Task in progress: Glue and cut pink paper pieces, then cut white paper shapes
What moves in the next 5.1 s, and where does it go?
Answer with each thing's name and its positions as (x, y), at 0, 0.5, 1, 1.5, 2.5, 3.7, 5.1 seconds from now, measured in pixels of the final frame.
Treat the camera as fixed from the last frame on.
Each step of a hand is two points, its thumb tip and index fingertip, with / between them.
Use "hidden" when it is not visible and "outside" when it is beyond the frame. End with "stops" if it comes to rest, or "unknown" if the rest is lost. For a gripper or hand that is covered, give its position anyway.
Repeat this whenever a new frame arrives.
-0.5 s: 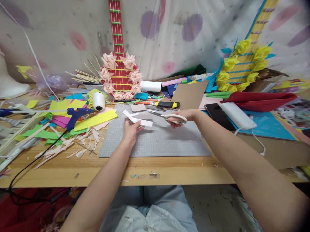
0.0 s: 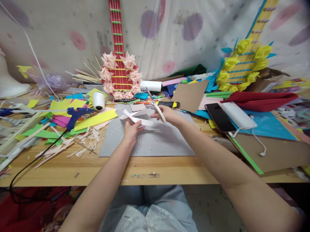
white-handled scissors: (156, 106) (145, 111) (144, 112) (143, 112) (157, 109) (140, 112) (150, 109)
white paper with cut slits: (138, 119) (136, 118) (135, 119) (136, 120) (144, 125) (151, 129) (146, 126)
left hand: (142, 121)/(135, 115) (141, 121)/(135, 115) (140, 120)/(137, 117) (132, 118)/(131, 119) (135, 122)/(138, 117) (139, 123)/(139, 121) (135, 119)/(133, 121)
right hand: (149, 117)/(154, 115) (143, 121)/(146, 118) (142, 123)/(144, 119) (143, 124)/(145, 120) (149, 112)/(151, 114) (138, 121)/(138, 113) (144, 114)/(150, 116)

